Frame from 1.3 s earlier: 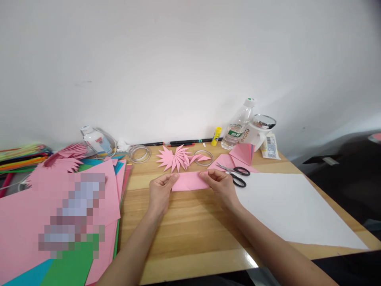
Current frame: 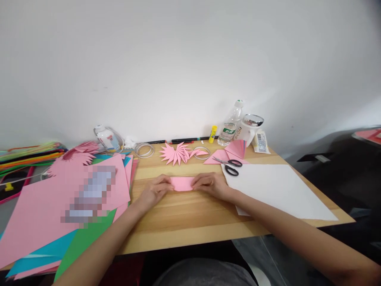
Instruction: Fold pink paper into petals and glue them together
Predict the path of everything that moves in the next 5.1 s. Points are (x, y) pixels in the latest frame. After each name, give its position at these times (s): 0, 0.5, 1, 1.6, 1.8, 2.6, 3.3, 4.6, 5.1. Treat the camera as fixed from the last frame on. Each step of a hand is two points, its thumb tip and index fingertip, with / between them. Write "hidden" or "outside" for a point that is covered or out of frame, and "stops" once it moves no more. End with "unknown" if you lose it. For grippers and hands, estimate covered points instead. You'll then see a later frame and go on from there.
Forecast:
pink paper sheet: (182, 184) (183, 187) (185, 187) (184, 189) (184, 191) (190, 188) (188, 188) (183, 184) (184, 187)
left hand: (171, 187)/(176, 190) (172, 192)/(176, 195) (179, 196)/(180, 199) (177, 192)/(183, 187) (178, 190)/(182, 187) (177, 194)/(186, 186) (176, 190)/(175, 182) (171, 180)/(172, 178) (180, 183)/(178, 182)
right hand: (195, 187)/(193, 190) (198, 189)/(194, 197) (199, 195)/(197, 200) (190, 192)/(184, 188) (189, 190)/(185, 187) (202, 188)/(199, 190) (202, 188)/(201, 190) (190, 196)/(182, 175) (188, 186)/(189, 180)

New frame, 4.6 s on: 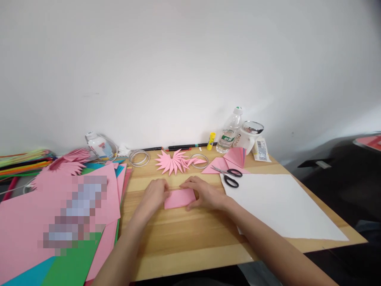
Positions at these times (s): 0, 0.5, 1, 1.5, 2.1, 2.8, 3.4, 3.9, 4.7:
pink paper sheet: (180, 198) (180, 201) (185, 194) (187, 182) (185, 183) (187, 187) (180, 172) (186, 174) (185, 178)
left hand: (167, 192)/(168, 190) (176, 197)/(174, 195) (175, 188)/(175, 194) (180, 187)/(180, 171) (180, 186)/(179, 173) (184, 187)/(184, 189) (178, 177)/(180, 174) (186, 186)/(187, 178) (183, 182)/(183, 177)
right hand: (187, 212)/(179, 188) (185, 200)/(186, 194) (188, 185)/(187, 185) (194, 175)/(192, 175) (190, 185)/(187, 174) (190, 180)/(190, 169) (184, 193)/(179, 194) (186, 186)/(186, 182) (189, 181)/(188, 178)

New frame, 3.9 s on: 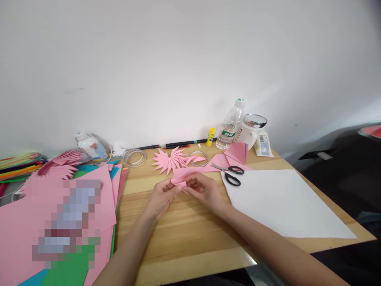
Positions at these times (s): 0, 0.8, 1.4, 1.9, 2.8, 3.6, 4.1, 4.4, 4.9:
pink paper sheet: (185, 175) (184, 180) (184, 180) (187, 182) (191, 183) stops
left hand: (184, 188)/(185, 179) (182, 184)/(182, 177) (183, 185)/(182, 180) (184, 186)/(181, 184) (188, 189)/(187, 190) (187, 189)/(186, 191) (183, 187)/(180, 192) (180, 184)/(181, 188) (186, 189)/(189, 195)
right hand: (185, 188)/(185, 184) (188, 182)/(187, 179) (189, 184)/(189, 176) (188, 182)/(188, 173) (188, 184)/(190, 180) (189, 186)/(191, 178) (188, 188)/(192, 181) (188, 188)/(191, 180) (188, 186)/(189, 179)

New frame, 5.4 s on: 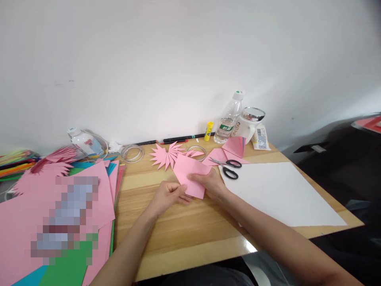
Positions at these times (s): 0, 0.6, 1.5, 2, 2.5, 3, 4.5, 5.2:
pink paper sheet: (192, 176) (190, 177) (175, 161) (182, 167) (173, 161) (183, 167) (173, 167) (180, 168)
left hand: (191, 187)/(190, 198) (184, 181)/(182, 187) (172, 173)/(170, 176) (183, 180)/(183, 185) (175, 176)/(174, 183) (181, 182)/(180, 188) (169, 170)/(169, 170) (180, 178)/(180, 169)
right hand: (189, 176)/(190, 170) (188, 178)/(188, 171) (190, 172)/(191, 159) (185, 181)/(184, 174) (197, 166)/(201, 157) (186, 180)/(187, 170) (186, 184)/(182, 181) (183, 185)/(184, 182)

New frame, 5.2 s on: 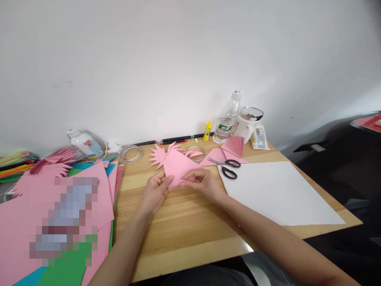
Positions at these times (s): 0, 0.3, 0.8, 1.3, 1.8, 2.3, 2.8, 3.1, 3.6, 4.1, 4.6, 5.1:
pink paper sheet: (178, 168) (180, 169) (182, 170) (185, 177) (185, 177) (186, 177) (188, 180) (191, 184) (192, 176) (192, 175) (192, 177) (191, 182)
left hand: (178, 178)/(179, 169) (181, 180)/(182, 170) (181, 183)/(180, 175) (184, 189)/(183, 182) (183, 188)/(183, 183) (185, 188)/(185, 183) (186, 192)/(186, 185) (188, 193)/(187, 187) (182, 183)/(184, 183) (180, 181)/(184, 180) (180, 181)/(183, 182) (184, 188)/(187, 187)
right hand: (181, 185)/(183, 182) (183, 181)/(187, 174) (184, 181)/(192, 154) (190, 189)/(182, 174) (187, 189)/(187, 183) (185, 187)/(187, 183) (187, 191)/(187, 184) (187, 194)/(186, 185) (187, 177)/(190, 174) (187, 177)/(189, 172) (186, 179)/(189, 175) (185, 187)/(187, 178)

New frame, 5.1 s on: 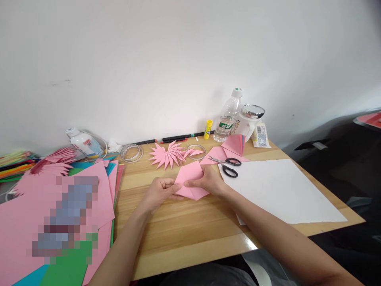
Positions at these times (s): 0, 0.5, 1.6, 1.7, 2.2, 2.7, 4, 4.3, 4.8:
pink paper sheet: (191, 180) (191, 180) (181, 165) (181, 165) (182, 165) (184, 169) (188, 173) (181, 179) (179, 172)
left hand: (184, 187)/(187, 186) (188, 191)/(187, 194) (181, 178)/(180, 180) (181, 177)/(179, 178) (181, 177)/(180, 180) (184, 179)/(181, 190) (181, 180)/(179, 186) (171, 173)/(172, 177) (176, 175)/(179, 174)
right hand: (185, 185)/(187, 177) (186, 186)/(188, 177) (186, 182)/(184, 168) (188, 182)/(184, 166) (184, 181)/(185, 172) (183, 184)/(185, 176) (191, 172)/(190, 160) (187, 180)/(184, 173) (188, 174)/(188, 159)

